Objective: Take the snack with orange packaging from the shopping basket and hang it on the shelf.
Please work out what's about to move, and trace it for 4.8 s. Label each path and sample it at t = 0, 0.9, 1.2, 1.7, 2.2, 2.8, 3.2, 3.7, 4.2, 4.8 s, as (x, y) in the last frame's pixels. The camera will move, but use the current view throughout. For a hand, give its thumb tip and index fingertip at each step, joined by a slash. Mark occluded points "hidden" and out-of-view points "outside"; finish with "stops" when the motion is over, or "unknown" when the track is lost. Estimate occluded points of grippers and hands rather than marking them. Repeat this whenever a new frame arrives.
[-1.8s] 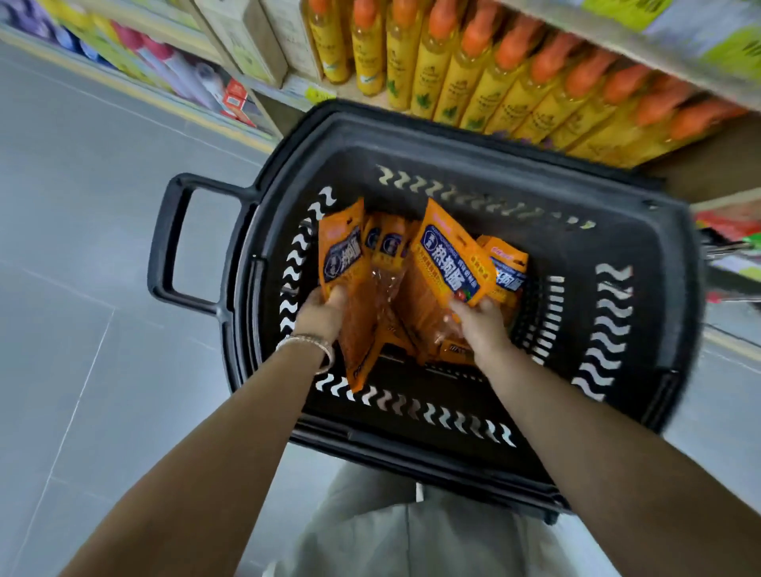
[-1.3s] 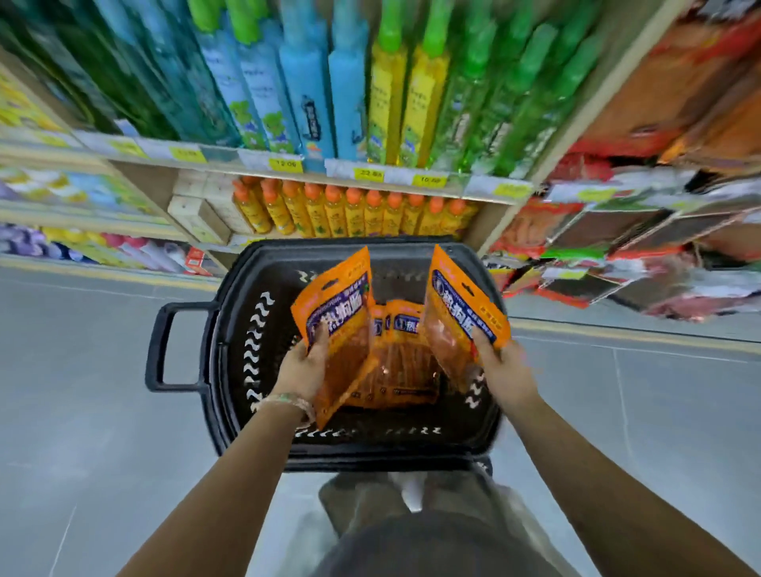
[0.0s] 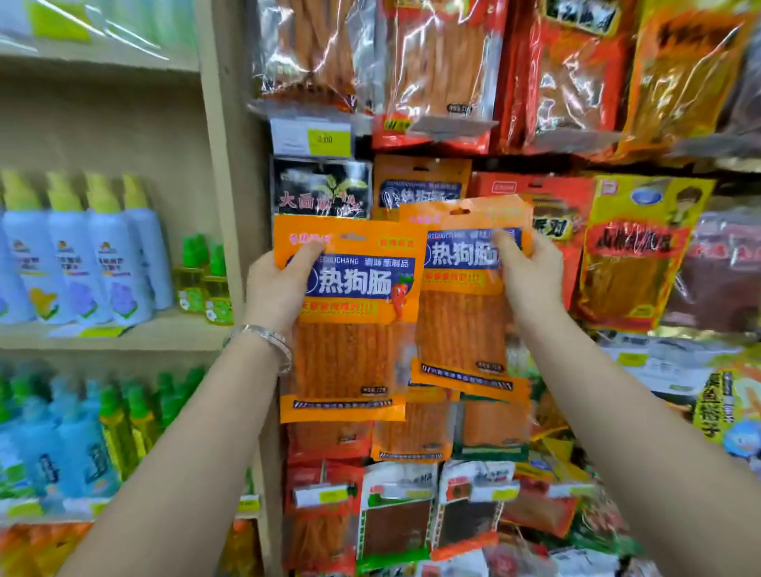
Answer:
orange snack packet: (468, 297) (440, 228) (448, 212) hidden hidden hidden hidden hidden hidden hidden
orange snack packet: (345, 319) (375, 269) (384, 267) (432, 249) (438, 233) (423, 228) (416, 223) (417, 225) hidden hidden
left hand: (326, 237)/(325, 253) (354, 200)/(350, 219) (368, 195)/(361, 215) (409, 173)/(384, 130) (411, 178)/(400, 123) (427, 288)/(405, 241) (424, 283)/(399, 239) (415, 290)/(414, 270) outside outside
right hand: (495, 231)/(489, 246) (449, 191)/(462, 204) (461, 200)/(473, 214) (466, 177)/(459, 186) (470, 168)/(471, 184) (445, 259)/(445, 225) (448, 249)/(434, 213) (438, 269)/(437, 255) outside outside

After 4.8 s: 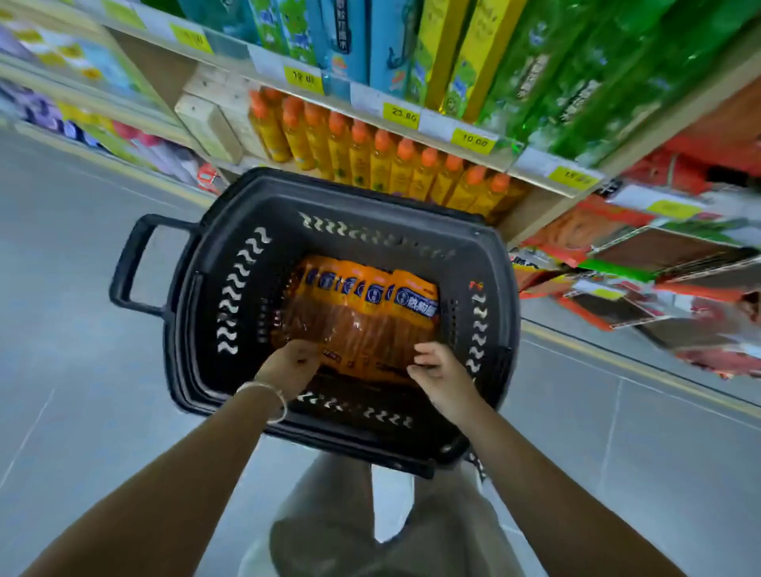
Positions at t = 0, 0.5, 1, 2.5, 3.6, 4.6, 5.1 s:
orange snack packet: (407, 327) (407, 327) (381, 325) (373, 325) (404, 313) outside hidden
orange snack packet: hidden (297, 297) (297, 297) (300, 319) (311, 286) outside hidden
left hand: (318, 360)/(316, 350) (309, 343)/(311, 343) (304, 322)/(304, 319) (303, 322)/(301, 326) (301, 301)/(301, 307) outside unknown
right hand: (408, 366)/(411, 349) (403, 342)/(406, 338) (365, 333)/(390, 332) (364, 333)/(377, 338) (412, 325)/(415, 343) unknown

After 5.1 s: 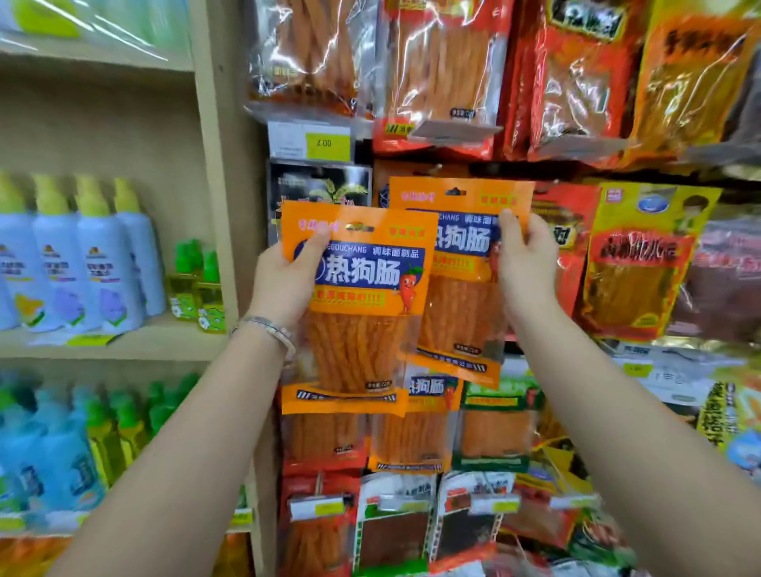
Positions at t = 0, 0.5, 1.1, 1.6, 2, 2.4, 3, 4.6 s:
orange snack packet: (464, 282) (453, 246) (462, 235) (462, 235) hidden hidden hidden hidden
orange snack packet: (354, 309) (374, 281) (391, 274) (441, 285) (444, 250) (441, 238) (428, 244) hidden
left hand: (327, 222)/(332, 253) (351, 202)/(351, 217) (370, 202)/(369, 216) (407, 207)/(400, 154) (418, 186)/(399, 125) (416, 183)/(404, 126) (421, 266)/(412, 213) outside
right hand: (504, 211)/(494, 231) (479, 180)/(481, 200) (469, 202)/(488, 204) (477, 196)/(476, 206) (481, 162)/(486, 181) (476, 156)/(491, 179) (461, 207)/(494, 177) outside

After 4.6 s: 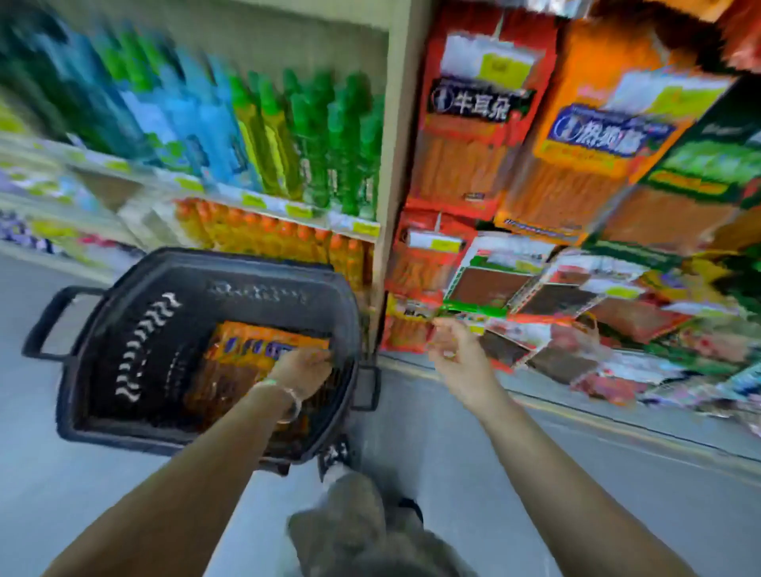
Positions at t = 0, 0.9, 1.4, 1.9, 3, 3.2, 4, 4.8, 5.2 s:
orange snack packet: hidden (274, 371) (263, 369) (254, 370) (278, 376) (278, 383) (286, 332) (671, 286) outside
orange snack packet: hidden (215, 369) (215, 369) (215, 369) (213, 372) (215, 373) (215, 322) (461, 202) (553, 19)
left hand: (333, 362)/(332, 358) (190, 393)/(198, 402) (206, 388)/(212, 393) (204, 388)/(207, 388) (201, 358)/(201, 362) (203, 360)/(203, 364) (189, 320)/(184, 330) (457, 137)/(460, 152) outside
right hand: (430, 352)/(430, 328) (278, 405)/(286, 404) (266, 380)/(292, 377) (260, 380)/(286, 380) (270, 376)/(314, 387) (267, 384)/(311, 395) (281, 337)/(292, 337) outside/(717, 277) outside

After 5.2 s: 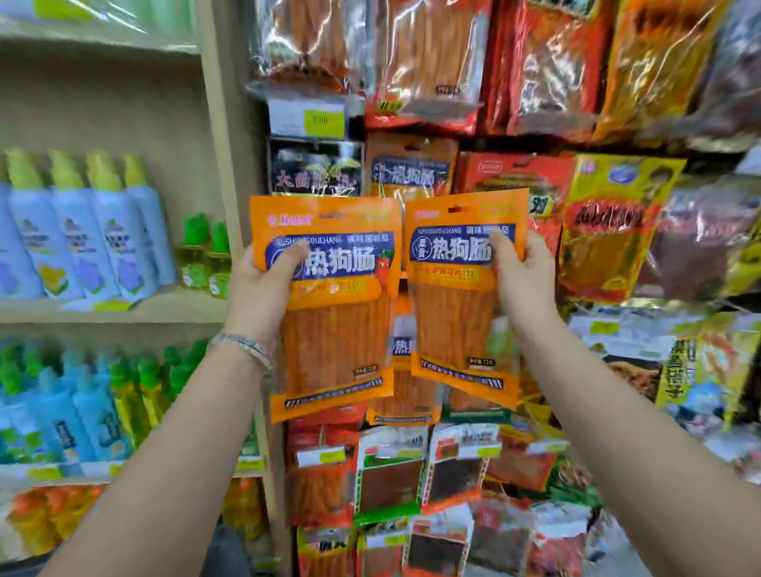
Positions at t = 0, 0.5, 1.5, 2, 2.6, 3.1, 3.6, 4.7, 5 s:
orange snack packet: (466, 295) (436, 220) (450, 205) hidden hidden hidden hidden hidden hidden
orange snack packet: (333, 307) (346, 237) (382, 229) (432, 216) (421, 209) (411, 207) (408, 202) hidden hidden
left hand: (304, 241)/(302, 239) (326, 178)/(318, 181) (364, 178)/(356, 179) (404, 152)/(383, 104) (421, 191)/(399, 134) (416, 275)/(407, 224) (423, 259)/(410, 223) outside outside
right hand: (493, 231)/(487, 238) (461, 154)/(453, 161) (444, 176)/(436, 187) (468, 149)/(466, 158) (451, 160)/(472, 151) (439, 233)/(438, 203) (441, 221)/(432, 197) outside outside

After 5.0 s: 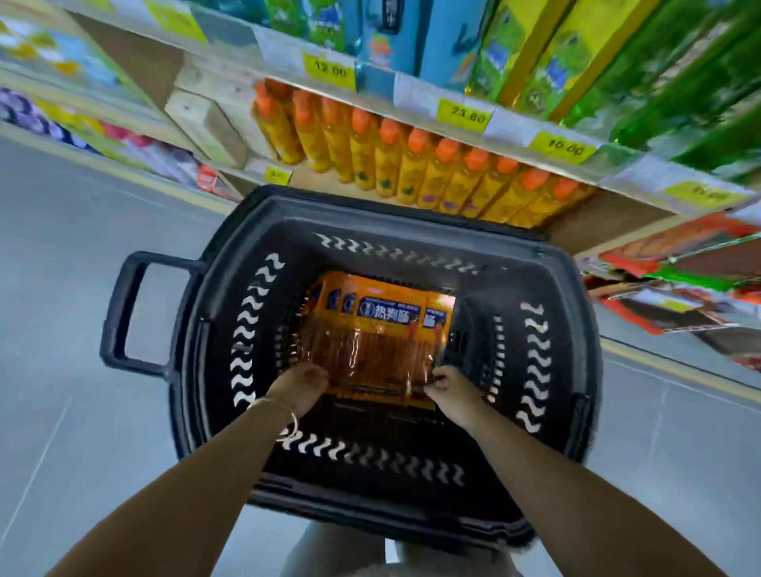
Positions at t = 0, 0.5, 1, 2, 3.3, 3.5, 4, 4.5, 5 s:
orange snack packet: (383, 343) (378, 338) (359, 341) (343, 340) (657, 399) outside hidden hidden hidden
orange snack packet: (430, 343) (430, 343) (430, 343) (421, 343) outside outside hidden hidden hidden
left hand: (323, 378)/(322, 375) (322, 361)/(324, 368) (337, 336)/(326, 327) (336, 326)/(328, 326) (646, 440)/(612, 408) outside unknown
right hand: (421, 386)/(429, 374) (383, 340)/(416, 343) (369, 352)/(384, 345) (427, 338)/(440, 343) outside outside unknown

